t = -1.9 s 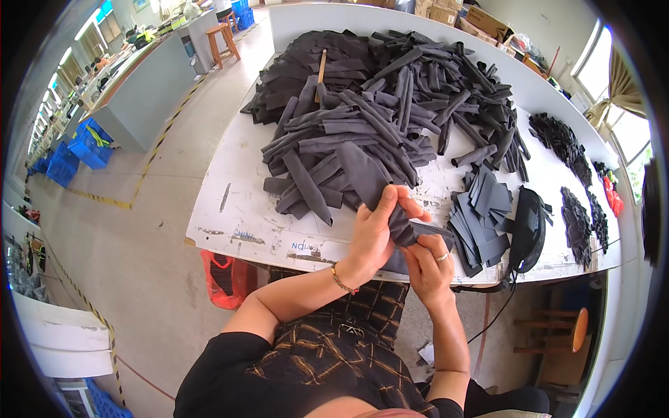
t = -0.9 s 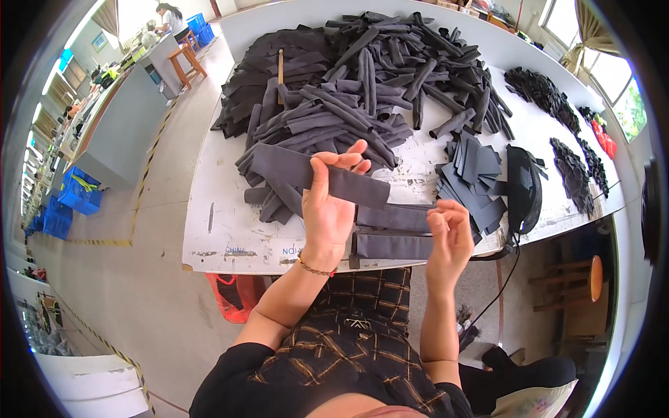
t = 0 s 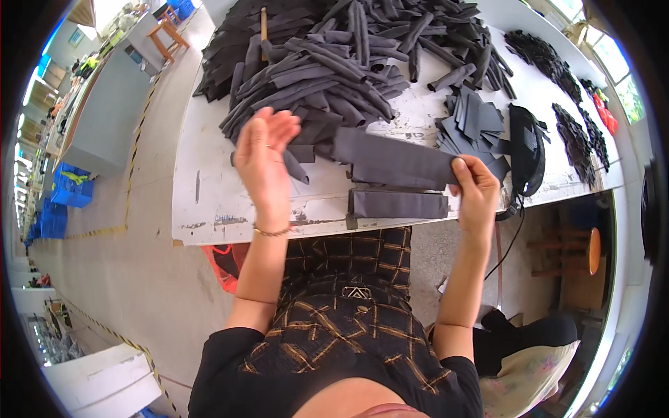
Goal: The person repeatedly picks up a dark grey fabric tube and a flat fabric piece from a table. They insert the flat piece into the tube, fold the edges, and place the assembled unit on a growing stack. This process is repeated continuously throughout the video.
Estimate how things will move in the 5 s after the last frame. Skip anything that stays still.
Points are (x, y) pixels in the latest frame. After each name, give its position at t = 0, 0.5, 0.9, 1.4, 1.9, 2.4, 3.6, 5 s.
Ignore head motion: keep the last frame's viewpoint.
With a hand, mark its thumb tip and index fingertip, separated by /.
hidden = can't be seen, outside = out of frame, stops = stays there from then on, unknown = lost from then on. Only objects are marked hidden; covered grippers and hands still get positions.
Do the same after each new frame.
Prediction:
dark grey fabric tube: (395, 160) (400, 173) (400, 173) (400, 173) (400, 173) (400, 173) (400, 173) hidden
dark grey fabric tube: (289, 163) (289, 163) (278, 145) (296, 150) (324, 142) (350, 126) (368, 133) (334, 132)
flat dark fabric piece: hidden hidden hidden (490, 161) (485, 166) (440, 182) (441, 174) (393, 169)
left hand: (262, 123)/(274, 113) (270, 145)/(261, 153) (244, 137)/(243, 136) (290, 163)/(294, 161) (312, 152)/(322, 135) (348, 126)/(359, 122) (376, 134)/(378, 121) (359, 124)/(378, 122)
right hand: (454, 161)/(449, 162) (476, 164)/(481, 161) (477, 172)/(496, 169) (488, 173)/(491, 175) (487, 176)/(491, 174) (428, 200)/(446, 182) (418, 176)/(425, 151) (393, 187)/(398, 176)

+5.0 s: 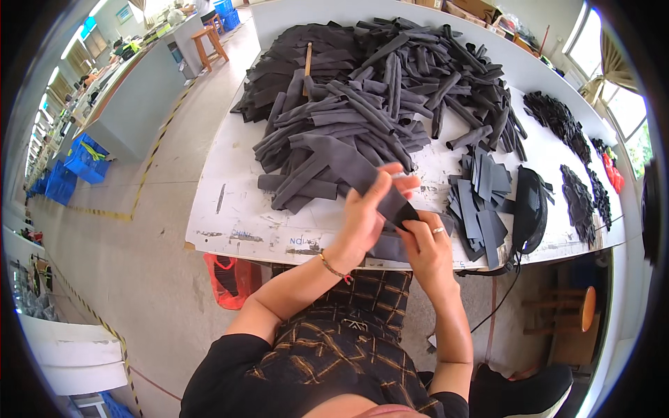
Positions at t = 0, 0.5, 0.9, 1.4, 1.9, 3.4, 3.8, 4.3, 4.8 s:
dark grey fabric tube: (361, 176) (359, 181) (361, 178) (389, 187) (415, 202) (424, 212) (410, 215) stops
dark grey fabric tube: (300, 180) (300, 180) (300, 180) (300, 180) (300, 180) (300, 180) (300, 180) (300, 180) (301, 164)
left hand: (383, 172)/(400, 173) (396, 185)/(415, 191) (393, 181)/(415, 186) (382, 183)/(410, 181) (352, 177)/(367, 171) (380, 194)/(379, 185) (312, 162)/(311, 159) (287, 181)/(286, 175) (295, 169)/(296, 162)
right hand: (403, 232)/(410, 222) (413, 227)/(420, 226) (408, 227)/(417, 221) (421, 214)/(426, 212) (437, 223)/(441, 226) (460, 210)/(459, 214) (461, 217)/(466, 221) (484, 233)/(491, 233) (481, 235)/(486, 232)

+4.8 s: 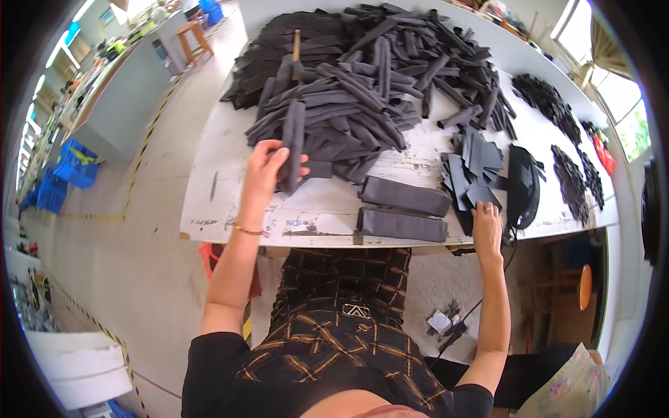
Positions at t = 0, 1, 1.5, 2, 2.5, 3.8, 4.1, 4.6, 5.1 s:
dark grey fabric tube: (293, 146) (365, 145) (367, 142) (368, 146) (368, 148) (328, 138) (320, 138) (343, 150) (344, 159)
flat dark fabric piece: (482, 198) (432, 181) (438, 172) (437, 182) (433, 196) (395, 185) (390, 174) (406, 183) hidden
left hand: (286, 151)/(287, 144) (363, 142)/(373, 141) (366, 136)/(377, 136) (369, 139)/(378, 140) (372, 141)/(380, 141) (382, 148)/(391, 148) (374, 146)/(385, 145) (358, 135)/(378, 133) (369, 153)/(393, 158)
right hand: (475, 211)/(480, 208) (410, 172)/(416, 171) (430, 185)/(443, 156) (424, 204)/(439, 175) (426, 210)/(438, 187) (394, 202)/(404, 188) (395, 199)/(401, 185) (401, 197)/(408, 194) (398, 198)/(404, 197)

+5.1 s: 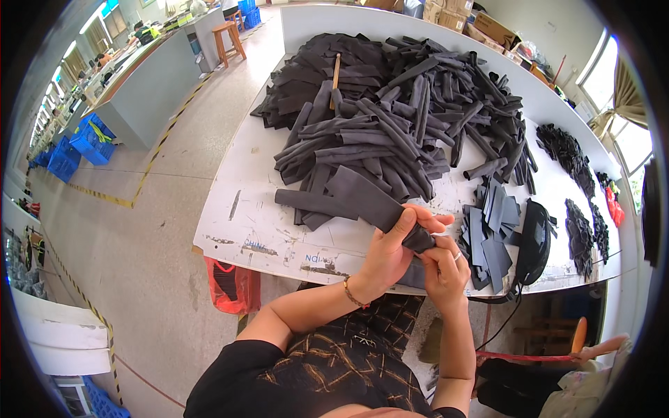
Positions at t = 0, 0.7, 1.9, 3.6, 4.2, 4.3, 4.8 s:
dark grey fabric tube: (376, 205) (382, 207) (455, 254) stops
dark grey fabric tube: (316, 204) (316, 204) (316, 204) (344, 181) (380, 199) (380, 202) (357, 193)
flat dark fabric piece: hidden hidden hidden (435, 254) (423, 249) (422, 247) (416, 250)
left hand: (407, 210)/(427, 218) (390, 196)/(419, 195) (349, 219)/(346, 210) (338, 180)/(346, 181) (385, 207)/(392, 191) (387, 210)/(393, 193) (406, 223)/(411, 202)
right hand: (422, 252)/(429, 254) (460, 242)/(464, 234) (473, 274)/(477, 274) (435, 271)/(451, 257) (420, 267)/(428, 248) (424, 263)/(430, 247) (405, 253)/(426, 234)

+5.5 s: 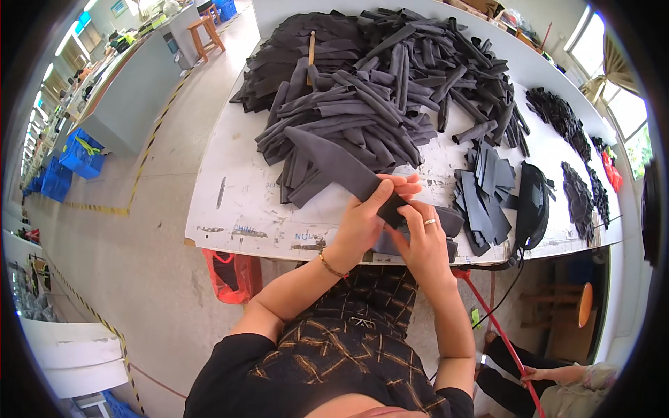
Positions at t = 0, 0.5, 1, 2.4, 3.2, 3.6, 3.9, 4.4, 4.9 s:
dark grey fabric tube: (337, 165) (352, 179) (353, 185) (421, 245) stops
dark grey fabric tube: (311, 188) (311, 188) (311, 188) (311, 188) (311, 188) (317, 188) (301, 187) (302, 186) (338, 164)
flat dark fabric piece: hidden hidden hidden hidden hidden hidden (471, 193) (469, 199) (473, 211)
left hand: (385, 180)/(404, 179) (381, 179)/(403, 176) (386, 188)/(407, 185) (383, 236)/(383, 228) (319, 180)/(310, 172) (310, 189)/(314, 189) (293, 196)/(299, 187) (306, 189)/(311, 175) (351, 160)/(358, 147)
right hand: (393, 226)/(402, 209) (408, 226)/(417, 223) (404, 225)/(410, 222) (451, 243)/(452, 241) (472, 202)/(482, 197) (472, 206)/(471, 201) (474, 208)/(476, 207) (472, 218)/(482, 218) (485, 213)/(496, 216)

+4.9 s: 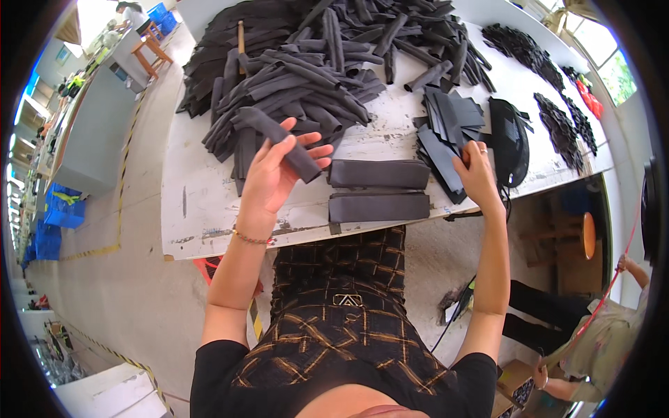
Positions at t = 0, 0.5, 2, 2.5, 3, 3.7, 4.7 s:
dark grey fabric tube: (280, 142) (298, 135) (262, 141) (261, 145) (286, 152) (294, 162) (296, 157)
flat dark fabric piece: (442, 159) (381, 180) (352, 175) (344, 167) (370, 166) hidden hidden
left hand: (290, 135)/(297, 120) (305, 126)/(308, 116) (320, 142)/(334, 138) (314, 140)/(324, 137) (294, 135)/(320, 127) (318, 152)/(344, 157) (300, 147)/(324, 136)
right hand: (456, 158)/(469, 159) (381, 204)/(392, 181) (358, 193)/(365, 181) (354, 189)/(359, 177) (371, 184)/(375, 178) (364, 186)/(366, 186) (360, 188)/(362, 184)

